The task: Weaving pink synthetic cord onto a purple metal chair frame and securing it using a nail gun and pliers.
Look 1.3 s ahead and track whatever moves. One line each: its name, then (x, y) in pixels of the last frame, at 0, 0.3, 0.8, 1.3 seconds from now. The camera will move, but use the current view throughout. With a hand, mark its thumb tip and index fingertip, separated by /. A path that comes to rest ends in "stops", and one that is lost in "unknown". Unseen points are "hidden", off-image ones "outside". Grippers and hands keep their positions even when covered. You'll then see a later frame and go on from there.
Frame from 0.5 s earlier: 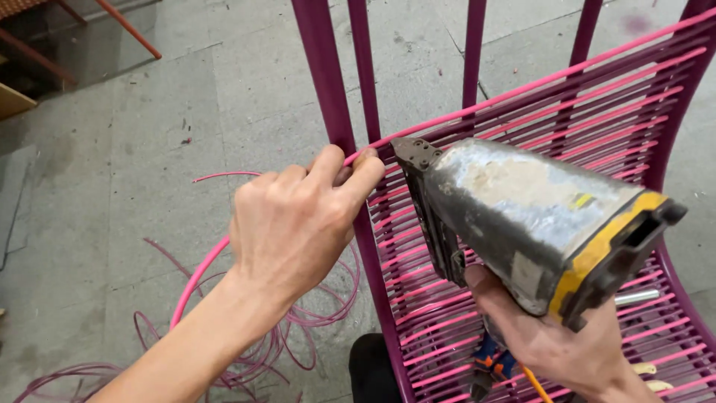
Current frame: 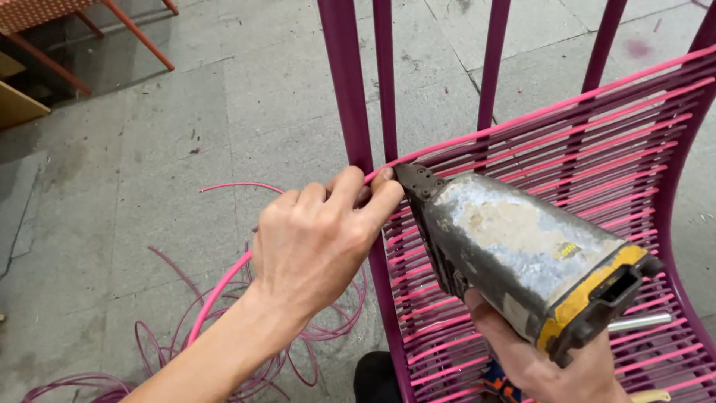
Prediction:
worn silver and yellow nail gun: (520, 255) (503, 263) (483, 257) (617, 325)
left hand: (367, 201)/(378, 186) (370, 203)/(376, 189) (355, 227)/(388, 185) (361, 219)/(399, 179)
right hand: (485, 326)/(504, 268) (474, 319)/(501, 263) (474, 328)/(483, 279) outside/(622, 314)

